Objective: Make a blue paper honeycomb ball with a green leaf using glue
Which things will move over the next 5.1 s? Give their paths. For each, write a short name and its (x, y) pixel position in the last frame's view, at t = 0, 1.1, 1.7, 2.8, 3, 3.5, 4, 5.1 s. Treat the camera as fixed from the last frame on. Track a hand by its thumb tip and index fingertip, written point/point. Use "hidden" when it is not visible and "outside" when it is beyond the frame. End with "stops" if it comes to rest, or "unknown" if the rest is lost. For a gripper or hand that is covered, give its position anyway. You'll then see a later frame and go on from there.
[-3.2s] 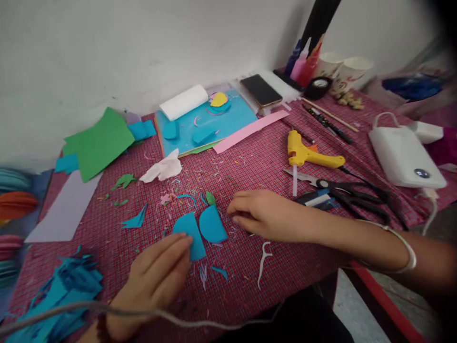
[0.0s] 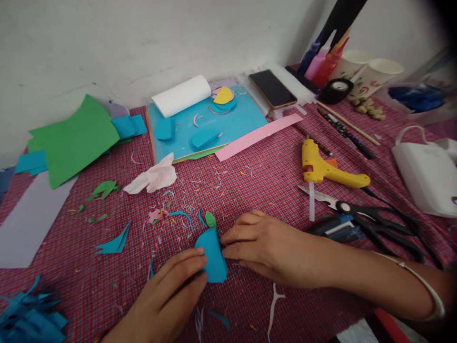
blue paper honeycomb stack with green leaf: (215, 251) (215, 251) (215, 251) (212, 249) (211, 250) (212, 245) (171, 254) hidden
left hand: (188, 285)/(208, 279) (197, 279)/(209, 277) (200, 276)/(207, 276) (206, 287)/(215, 275) (211, 292)/(218, 278) (215, 268)/(211, 255) (176, 264)/(174, 250) unknown
right hand: (237, 264)/(226, 265) (237, 263)/(224, 262) (237, 264)/(225, 262) (237, 272)/(221, 271) (235, 267)/(218, 264) (256, 211)/(252, 214) (255, 238)/(243, 237) unknown

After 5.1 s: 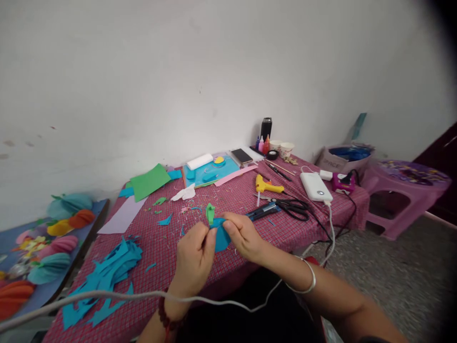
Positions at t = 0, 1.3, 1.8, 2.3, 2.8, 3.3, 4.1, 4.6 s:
blue paper honeycomb stack with green leaf: (219, 234) (223, 238) (206, 238) (218, 255) (220, 261) (228, 265) (236, 265) (239, 267)
black-handled scissors: (284, 205) (284, 205) (284, 206) (289, 207) (292, 233) (262, 263) (264, 269) (266, 271)
left hand: (213, 232)/(209, 250) (216, 239)/(223, 233) (213, 233)/(212, 234) (221, 252)/(227, 250) (220, 253)/(227, 248) (227, 256)/(235, 256) (236, 255)/(238, 255) (239, 260)/(242, 257)

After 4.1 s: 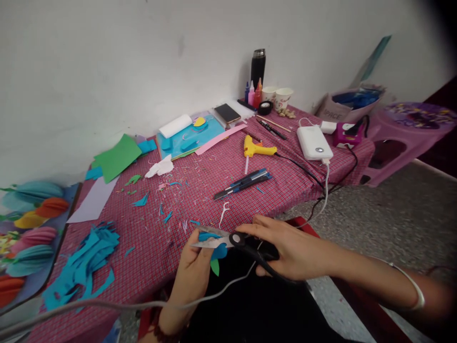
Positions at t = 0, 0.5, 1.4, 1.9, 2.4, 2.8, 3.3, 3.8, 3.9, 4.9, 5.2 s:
blue paper honeycomb stack with green leaf: (215, 247) (219, 248) (226, 254) (228, 256) (225, 252) (229, 251) (227, 251) (215, 247) (207, 243) (178, 248) (182, 246)
black-handled scissors: (248, 245) (250, 247) (254, 250) (255, 250) (254, 246) (255, 248) (249, 245) (234, 238) (224, 233) (198, 241) (200, 235)
left hand: (215, 236)/(218, 235) (219, 240)/(223, 236) (226, 246)/(230, 240) (232, 248)/(236, 247) (221, 245)/(228, 242) (223, 247)/(226, 244) (224, 244)/(231, 242) (212, 239)/(216, 247) (204, 235)/(207, 243) (174, 240)/(184, 241) (176, 238)/(184, 242)
right hand: (259, 273)/(235, 232) (259, 269)/(237, 236) (265, 267)/(242, 237) (269, 266)/(245, 242) (267, 263)/(243, 234) (266, 267)/(243, 237) (261, 265)/(239, 234) (246, 256)/(228, 232) (237, 249)/(219, 228) (220, 264)/(193, 228) (219, 252)/(198, 225)

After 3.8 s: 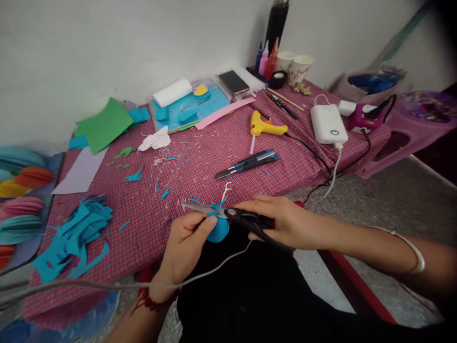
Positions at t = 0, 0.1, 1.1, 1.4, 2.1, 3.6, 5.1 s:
blue paper honeycomb stack with green leaf: (217, 226) (209, 222) (178, 226) (182, 224) (163, 194) (190, 210) (190, 217)
black-handled scissors: (241, 218) (231, 213) (209, 216) (209, 211) (205, 155) (210, 155) (210, 155)
left hand: (214, 219)/(218, 226) (205, 214)/(209, 222) (174, 218)/(185, 219) (175, 215)/(185, 220) (163, 202)/(156, 194) (206, 214)/(199, 202) (199, 215)/(205, 201)
right hand: (250, 236)/(231, 212) (241, 230)/(223, 208) (226, 244)/(196, 206) (224, 232)/(201, 203) (215, 160)/(204, 149) (192, 196)/(206, 199) (193, 201)/(199, 203)

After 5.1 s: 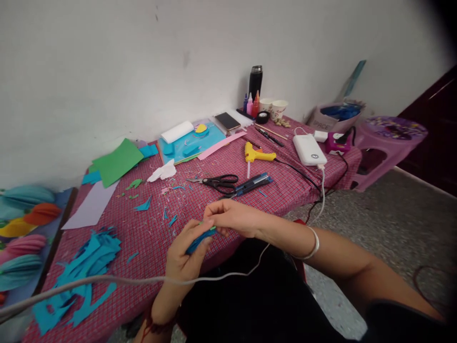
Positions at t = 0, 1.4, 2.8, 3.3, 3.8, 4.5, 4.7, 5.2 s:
blue paper honeycomb stack with green leaf: (201, 239) (161, 231) (173, 230) (183, 230) (185, 232) stops
black-handled scissors: (216, 183) (229, 215) (232, 217) (232, 222) stops
left hand: (209, 238)/(213, 224) (132, 224)/(169, 217) (163, 217)/(181, 217) (173, 219)/(188, 220) (174, 219)/(189, 224) stops
right hand: (203, 224)/(208, 226) (247, 218)/(222, 206) (249, 217)/(226, 209) (252, 227)/(225, 213) stops

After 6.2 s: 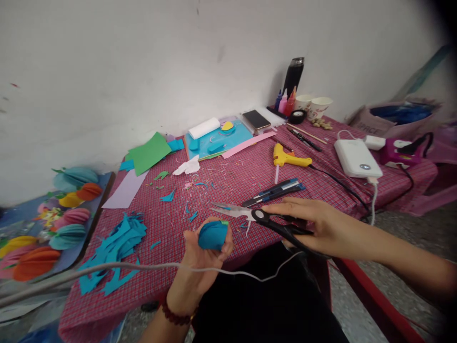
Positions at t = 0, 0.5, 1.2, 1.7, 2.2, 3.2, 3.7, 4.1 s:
blue paper honeycomb stack with green leaf: (213, 234) (217, 232) (222, 235) (223, 237) (224, 237) (203, 239) (205, 241) (204, 229)
black-handled scissors: (270, 221) (277, 228) (279, 229) (280, 232) (282, 233) (229, 181) (236, 181) (236, 181)
left hand: (200, 228)/(221, 229) (228, 236)/(227, 228) (234, 238)/(232, 234) (236, 237)/(234, 239) (237, 239)/(233, 241) (196, 257)/(199, 207) (217, 239)/(207, 236) (208, 226)/(206, 225)
right hand: (284, 235)/(260, 211) (294, 236)/(266, 216) (299, 236)/(268, 218) (299, 240)/(266, 222) (302, 240)/(267, 223) (237, 187)/(232, 185) (218, 230)/(222, 231) (222, 233)/(214, 233)

